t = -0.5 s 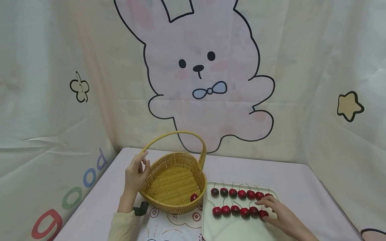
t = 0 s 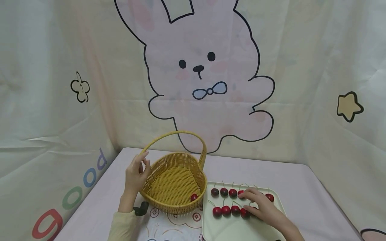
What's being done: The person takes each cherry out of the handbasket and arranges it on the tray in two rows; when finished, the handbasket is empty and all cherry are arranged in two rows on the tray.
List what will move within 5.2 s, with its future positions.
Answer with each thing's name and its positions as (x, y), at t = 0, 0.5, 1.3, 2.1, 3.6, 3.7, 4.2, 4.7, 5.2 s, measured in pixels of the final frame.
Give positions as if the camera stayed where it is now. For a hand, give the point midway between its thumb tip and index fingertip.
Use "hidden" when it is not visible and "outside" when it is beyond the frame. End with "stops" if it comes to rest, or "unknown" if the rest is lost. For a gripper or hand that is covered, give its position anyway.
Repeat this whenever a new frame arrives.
red cherry: (194, 197) (194, 197) (194, 197) (194, 197) (189, 190) (189, 189) (188, 182) (192, 179) (204, 177)
right hand: (243, 204) (219, 197) (199, 190) (192, 193) (189, 192) (189, 190) (189, 184) (193, 180) (202, 179)

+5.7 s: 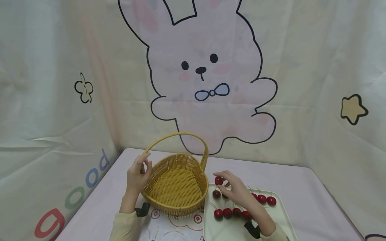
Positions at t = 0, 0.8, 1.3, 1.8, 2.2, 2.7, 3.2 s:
red cherry: (219, 181) (238, 191) (248, 197) (261, 207) (272, 212) (277, 218) (276, 221)
right hand: (218, 182) (238, 194) (249, 199) (262, 209) (272, 215) (278, 221) (278, 224)

